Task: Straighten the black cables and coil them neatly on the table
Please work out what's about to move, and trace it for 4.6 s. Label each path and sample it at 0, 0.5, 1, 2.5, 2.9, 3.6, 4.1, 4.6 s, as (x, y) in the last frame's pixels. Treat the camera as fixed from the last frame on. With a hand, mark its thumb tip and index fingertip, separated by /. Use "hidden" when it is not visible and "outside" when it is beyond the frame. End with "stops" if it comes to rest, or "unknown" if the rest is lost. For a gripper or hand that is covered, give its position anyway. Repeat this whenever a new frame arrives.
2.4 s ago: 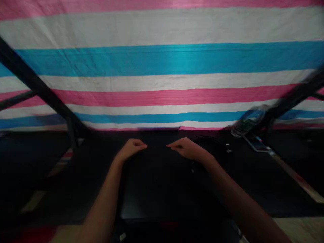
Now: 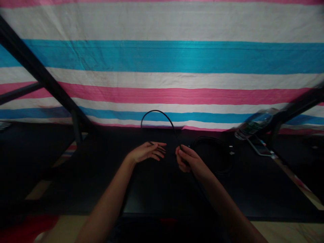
black cable with silver plugs: (172, 126) (176, 128) (177, 125) (174, 125) (170, 146) (165, 142) (178, 144) (168, 144)
left hand: (158, 146)/(164, 146) (162, 150)/(166, 152) (173, 158)/(177, 158) (179, 162)/(180, 150) (158, 136)/(166, 143) (145, 129)/(145, 138) (174, 155)/(165, 165) (173, 158)/(177, 175)
right hand: (178, 150)/(177, 154) (181, 144)/(182, 157) (176, 139)/(173, 135) (178, 128)/(178, 136) (173, 147)/(179, 154) (181, 156)/(181, 160) (173, 116)/(173, 117) (158, 110)/(161, 112)

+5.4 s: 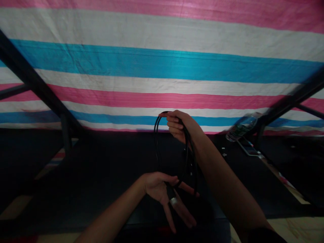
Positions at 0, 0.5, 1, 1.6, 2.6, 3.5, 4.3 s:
black cable with silver plugs: (175, 153) (175, 180) (157, 192) (161, 163) (138, 160) (129, 160) (129, 160)
right hand: (166, 114)/(164, 116) (196, 134)/(183, 128) (174, 168)/(166, 157) (177, 154)/(173, 162) (156, 156)/(155, 148) (156, 173)/(150, 166) (192, 155)/(192, 157)

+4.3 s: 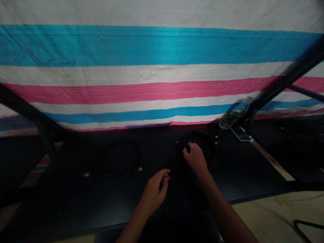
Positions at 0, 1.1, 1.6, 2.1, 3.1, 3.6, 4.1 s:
black cable with silver plugs: (199, 148) (153, 165) (132, 190) (129, 196) (149, 178) (160, 184) (158, 172)
left hand: (166, 177)/(170, 171) (113, 157)/(123, 153) (83, 176)/(102, 169) (65, 186)/(99, 194) unknown
right hand: (185, 147)/(185, 149) (189, 157)/(181, 155) (196, 162)/(193, 165) (200, 159)/(206, 166) (218, 145)/(222, 152) unknown

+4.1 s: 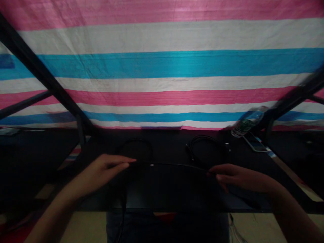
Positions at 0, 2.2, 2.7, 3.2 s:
black cable with silver plugs: (170, 165) (165, 160) (186, 160) (209, 159)
left hand: (129, 165)/(135, 161) (144, 167)/(134, 175) unknown
right hand: (213, 176)/(207, 174) (187, 160)/(177, 155) unknown

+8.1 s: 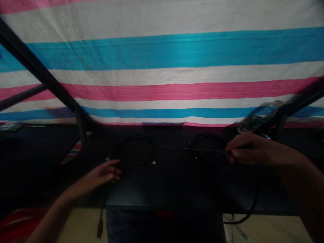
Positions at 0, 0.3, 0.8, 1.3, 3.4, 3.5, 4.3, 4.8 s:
black cable with silver plugs: (187, 149) (172, 153) (155, 156) (166, 144) (156, 137) (161, 109) (168, 169) (164, 166)
left hand: (116, 174)/(123, 162) (159, 153)/(163, 158) unknown
right hand: (225, 151)/(224, 163) (179, 155)/(185, 161) (214, 155)/(223, 163) (219, 153)/(226, 161) (232, 150)/(229, 149) (224, 147)/(221, 147) (164, 189)/(161, 181) (195, 175)/(199, 162)

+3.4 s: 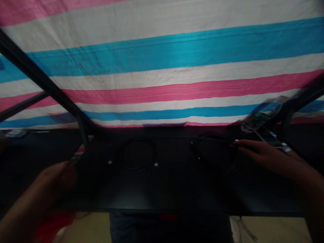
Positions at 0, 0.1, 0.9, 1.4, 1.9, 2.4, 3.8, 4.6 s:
black cable with silver plugs: (157, 138) (161, 110) (169, 172) (165, 169) (161, 185) (166, 171) (171, 146) (172, 147)
left hand: (72, 162)/(64, 178) (84, 159)/(81, 172) (148, 156)/(154, 161) (143, 149)/(162, 158) (152, 145)/(164, 148) (158, 148)/(159, 148) (145, 148)/(154, 153) (167, 178)/(175, 179)
right hand: (235, 150)/(232, 148) (227, 147)/(224, 147) (166, 192)/(163, 183) (198, 176)/(201, 163) (153, 178)/(156, 173) (185, 148)/(189, 151) (197, 145)/(193, 152) (198, 150)/(193, 158)

